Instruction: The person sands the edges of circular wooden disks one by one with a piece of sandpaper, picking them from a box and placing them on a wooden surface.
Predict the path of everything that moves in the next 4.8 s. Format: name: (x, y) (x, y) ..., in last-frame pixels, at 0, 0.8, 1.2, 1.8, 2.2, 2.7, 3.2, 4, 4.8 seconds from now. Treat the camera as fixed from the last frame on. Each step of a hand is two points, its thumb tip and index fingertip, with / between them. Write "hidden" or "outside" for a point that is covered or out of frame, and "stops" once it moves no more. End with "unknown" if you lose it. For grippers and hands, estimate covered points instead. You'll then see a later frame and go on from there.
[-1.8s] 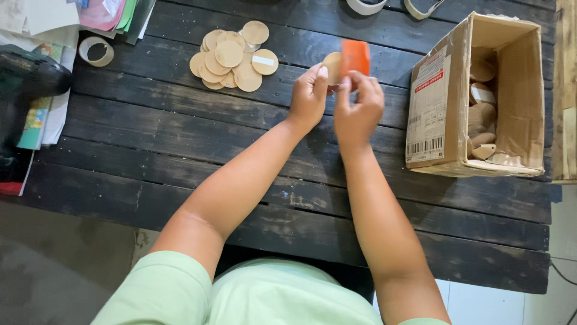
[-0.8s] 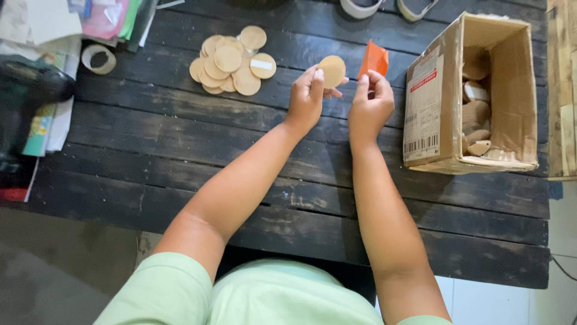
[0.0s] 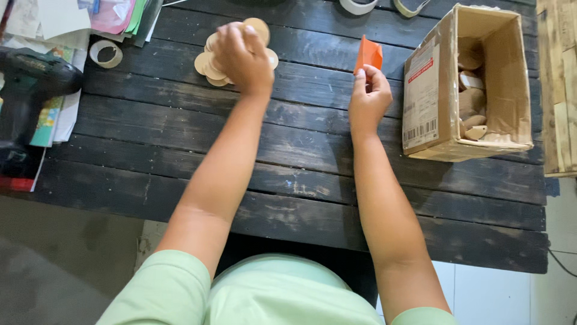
orange sandpaper: (369, 55) (358, 53) (371, 47) (376, 49) (373, 50) (370, 49) (368, 35) (361, 47) (379, 49)
round wooden disk: (238, 34) (247, 47) stops
round wooden disk: hidden hidden hidden hidden hidden hidden (479, 44) (331, 74) (342, 63)
left hand: (244, 28)/(245, 35) (472, 81)/(481, 73) (464, 90)/(465, 75) (483, 75)/(472, 68) (468, 82)/(474, 83) (465, 78)/(470, 81) (456, 30)/(452, 43) (323, 78)/(325, 62) (334, 75)/(336, 82)
right hand: (361, 71)/(360, 70) (361, 71)/(361, 69) (365, 71)/(363, 69) (367, 65)/(363, 62) (363, 68)/(361, 64) (361, 66)/(361, 61) (364, 69)/(368, 79) (354, 66)/(352, 61) (356, 69)/(371, 59)

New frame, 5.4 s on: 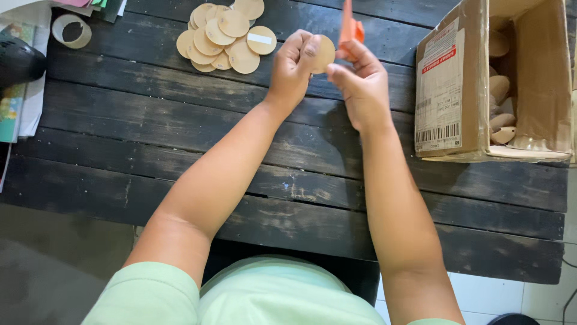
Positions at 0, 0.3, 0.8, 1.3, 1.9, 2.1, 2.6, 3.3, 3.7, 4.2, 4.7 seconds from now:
orange sandpaper: (350, 27) (379, 24) (383, 23) (380, 25) (387, 26) (387, 26) (375, 26) (337, 45) (336, 46) (359, 41) (366, 36)
round wooden disk: (318, 53) (342, 44) (341, 53) (336, 52) (340, 49) (340, 49) (329, 45) (324, 43) (323, 42) (331, 44) (336, 50)
left hand: (316, 41)/(316, 57) (330, 51)/(330, 66) (328, 60)/(329, 73) (323, 52)/(318, 72) (323, 55)/(330, 69) (326, 52)/(334, 72) (316, 42)/(308, 65) (318, 45)/(314, 68) (319, 46)/(317, 68) (318, 43)/(316, 66) (322, 48)/(318, 68)
right hand: (330, 68)/(341, 43) (353, 53)/(365, 39) (357, 51)/(372, 38) (350, 54)/(368, 40) (351, 53)/(373, 39) (351, 53)/(373, 39) (357, 50)/(359, 48) (331, 67)/(330, 74) (331, 70)/(332, 79) (342, 60)/(341, 59) (348, 53)/(353, 49)

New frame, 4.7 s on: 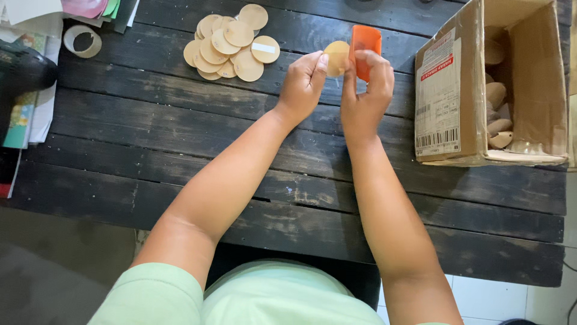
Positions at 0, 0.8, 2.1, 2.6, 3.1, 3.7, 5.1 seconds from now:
orange sandpaper: (366, 46) (360, 48) (360, 48) (342, 51) (333, 54) (354, 49) (368, 48)
round wooden disk: (337, 59) (338, 61) (341, 70) (328, 58) (327, 43) (331, 49) (337, 58)
left hand: (324, 57)/(319, 76) (325, 58)/(324, 76) (331, 66)/(330, 82) (322, 57)/(325, 74) (316, 51)/(316, 72) (318, 52)/(318, 72) (324, 58)/(322, 76)
right hand: (349, 62)/(354, 58) (352, 67)/(354, 44) (351, 70)/(349, 49) (337, 73)/(338, 53) (328, 75)/(326, 56) (341, 72)/(343, 50) (352, 66)/(357, 48)

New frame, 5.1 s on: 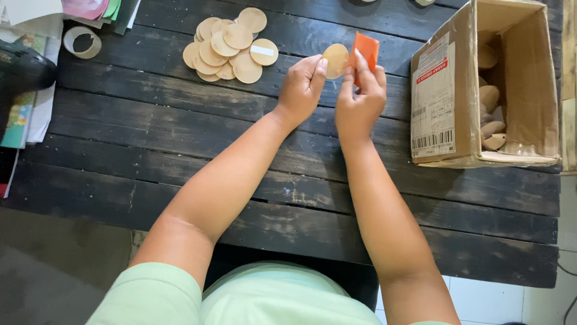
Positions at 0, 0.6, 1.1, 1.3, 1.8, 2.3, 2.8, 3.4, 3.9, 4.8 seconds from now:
orange sandpaper: (365, 51) (362, 51) (354, 49) (341, 48) (349, 47) (358, 48) (363, 50) (347, 54) (350, 53) (337, 53)
round wooden disk: (335, 60) (336, 64) (336, 67) (330, 72) (336, 74) (339, 75) (337, 71) (328, 57) (329, 54) (321, 53)
left hand: (323, 61)/(321, 79) (324, 63)/(319, 81) (326, 66)/(321, 82) (327, 67)/(326, 84) (330, 70)/(328, 86) (331, 72)/(329, 87) (326, 66)/(321, 82) (318, 58)/(315, 76) stops
right hand: (349, 69)/(355, 52) (347, 71)/(351, 52) (347, 72)/(345, 53) (342, 72)/(336, 54) (347, 69)/(340, 54) (350, 70)/(347, 54) (352, 72)/(353, 53) (339, 78)/(338, 56) (339, 77)/(343, 55) (333, 77)/(330, 58)

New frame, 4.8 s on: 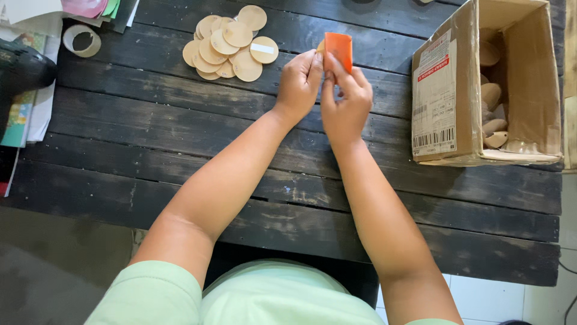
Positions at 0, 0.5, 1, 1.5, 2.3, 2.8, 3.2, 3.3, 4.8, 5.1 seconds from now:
orange sandpaper: (338, 51) (340, 51) (349, 49) (356, 49) (338, 47) (341, 47) (341, 48) (352, 48) (356, 49) (339, 52)
round wooden disk: (322, 51) (322, 51) (330, 56) (333, 62) (329, 69) (332, 71) (331, 68) (334, 70) (335, 69) (324, 61)
left hand: (319, 55)/(316, 75) (321, 57)/(317, 76) (324, 59)/(317, 77) (325, 61)/(322, 77) (327, 68)/(330, 81) (328, 71)/(328, 84) (327, 68)/(329, 82) (328, 68)/(326, 82) (327, 67)/(322, 82) (320, 61)/(321, 77)
right hand: (333, 75)/(331, 56) (334, 74)/(333, 56) (341, 73)/(341, 54) (344, 72)/(344, 54) (338, 76)/(330, 58) (343, 74)/(333, 60) (340, 73)/(333, 60) (347, 74)/(342, 59) (347, 75)/(345, 56) (334, 76)/(329, 60)

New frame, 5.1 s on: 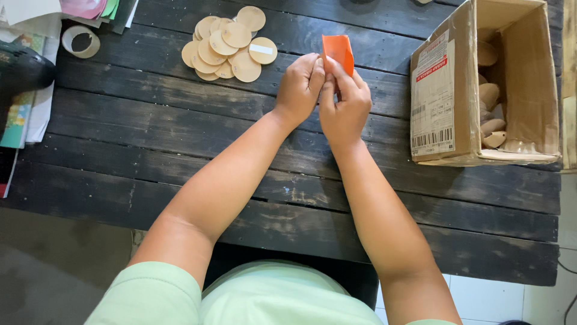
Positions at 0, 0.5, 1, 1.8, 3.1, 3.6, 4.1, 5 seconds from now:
orange sandpaper: (338, 52) (336, 53) (336, 50) (357, 51) (357, 51) (366, 48) (365, 46) (349, 50)
left hand: (319, 61)/(320, 77) (317, 59)/(318, 76) (320, 62)/(321, 78) (320, 61)/(316, 77) (315, 55)/(310, 74) (327, 65)/(321, 82) (322, 62)/(324, 89) (321, 59)/(317, 80)
right hand: (333, 76)/(328, 61) (331, 78)/(325, 62) (332, 74)/(326, 59) (347, 77)/(345, 56) (345, 76)/(346, 55) (353, 71)/(354, 52) (351, 71)/(354, 51) (338, 76)/(341, 54)

